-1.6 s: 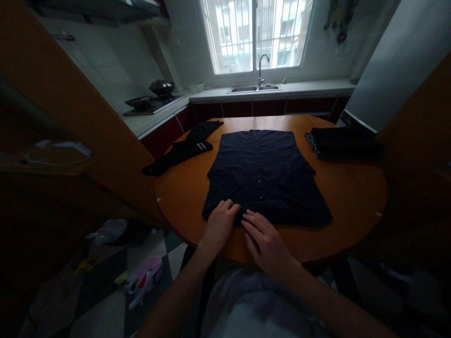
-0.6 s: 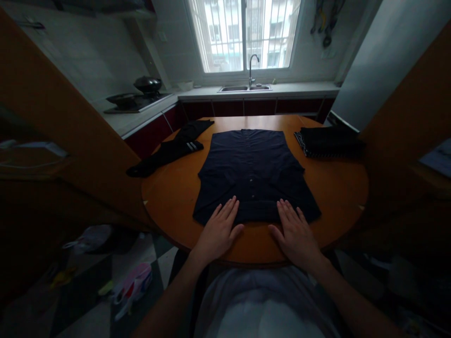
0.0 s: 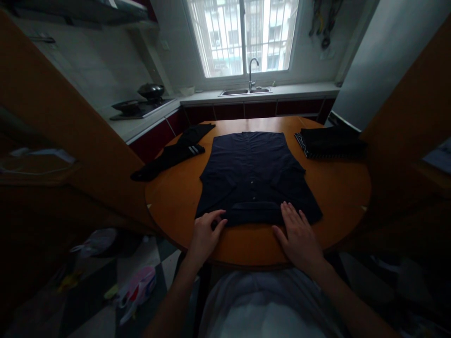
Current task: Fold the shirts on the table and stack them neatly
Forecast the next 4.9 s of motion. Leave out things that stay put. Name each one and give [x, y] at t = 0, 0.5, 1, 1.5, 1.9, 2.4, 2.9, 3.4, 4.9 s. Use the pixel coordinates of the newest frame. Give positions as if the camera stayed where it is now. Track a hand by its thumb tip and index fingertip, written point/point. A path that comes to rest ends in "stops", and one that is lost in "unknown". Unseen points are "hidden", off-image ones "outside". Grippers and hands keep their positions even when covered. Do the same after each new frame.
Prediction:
navy button-up shirt: [254, 177] [254, 177] [254, 177] [254, 177] [254, 177] [254, 177] [254, 176] [256, 188] [250, 172]
left hand: [224, 220]/[226, 213] [259, 228]/[260, 203] [254, 227]/[255, 204] [251, 221]/[255, 205] [219, 221]/[241, 207] [199, 219]/[221, 207] [216, 224]/[228, 221] [214, 245]/[226, 241] [225, 165]/[225, 168]
right hand: [276, 226]/[281, 205] [263, 222]/[259, 200] [266, 223]/[264, 202] [266, 223]/[264, 203] [283, 217]/[267, 205] [311, 214]/[291, 204] [305, 219]/[291, 218] [316, 237]/[303, 235] [273, 159]/[273, 162]

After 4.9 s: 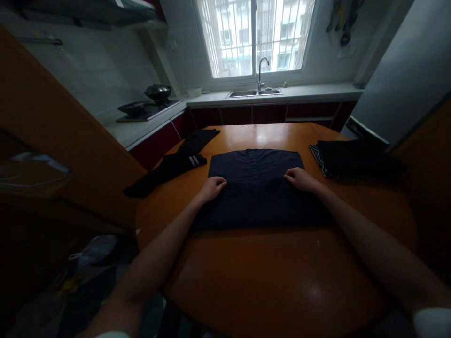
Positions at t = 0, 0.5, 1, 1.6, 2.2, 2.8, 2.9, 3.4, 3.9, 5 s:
left hand: [228, 183]/[227, 186] [192, 212]/[191, 215] [190, 231]/[192, 229] [188, 227]/[191, 220] [241, 193]/[240, 181] [216, 187]/[214, 186] [216, 187]/[213, 188] [216, 188]/[217, 184] [219, 187]/[218, 187] [257, 198]/[256, 184]
right hand: [283, 176]/[284, 180] [330, 204]/[329, 206] [334, 221]/[331, 221] [338, 219]/[336, 217] [278, 187]/[279, 177] [298, 180]/[299, 180] [299, 179]/[300, 179] [300, 177]/[300, 178] [300, 177]/[300, 178] [268, 187]/[270, 175]

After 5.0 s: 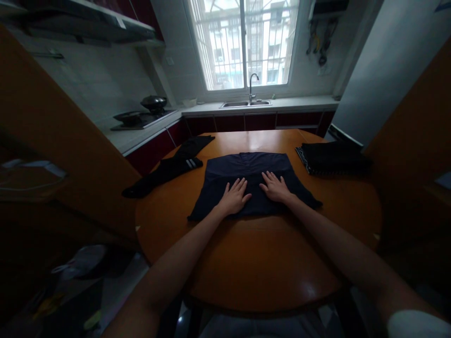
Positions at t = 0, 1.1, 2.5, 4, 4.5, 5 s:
navy button-up shirt: [252, 185] [252, 186] [250, 186] [252, 203] stops
left hand: [251, 194]/[249, 182] [268, 169]/[267, 173] [248, 166]/[249, 163] [181, 248]/[199, 232] [214, 174]/[211, 167] [213, 164]/[209, 163]
right hand: [261, 185]/[262, 174] [282, 168]/[281, 169] [270, 178]/[270, 171] [322, 237]/[305, 230] [285, 171]/[288, 167] [284, 159]/[289, 157]

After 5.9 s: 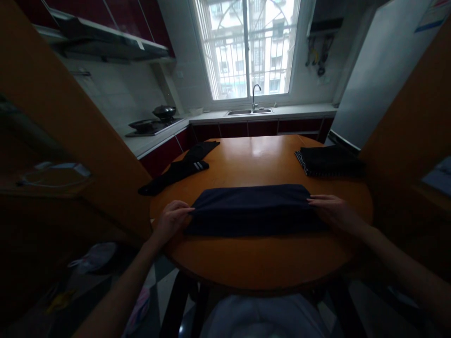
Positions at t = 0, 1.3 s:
left hand: [188, 212]/[194, 211] [249, 193]/[252, 186]
right hand: [317, 208]/[307, 205] [265, 189]/[258, 183]

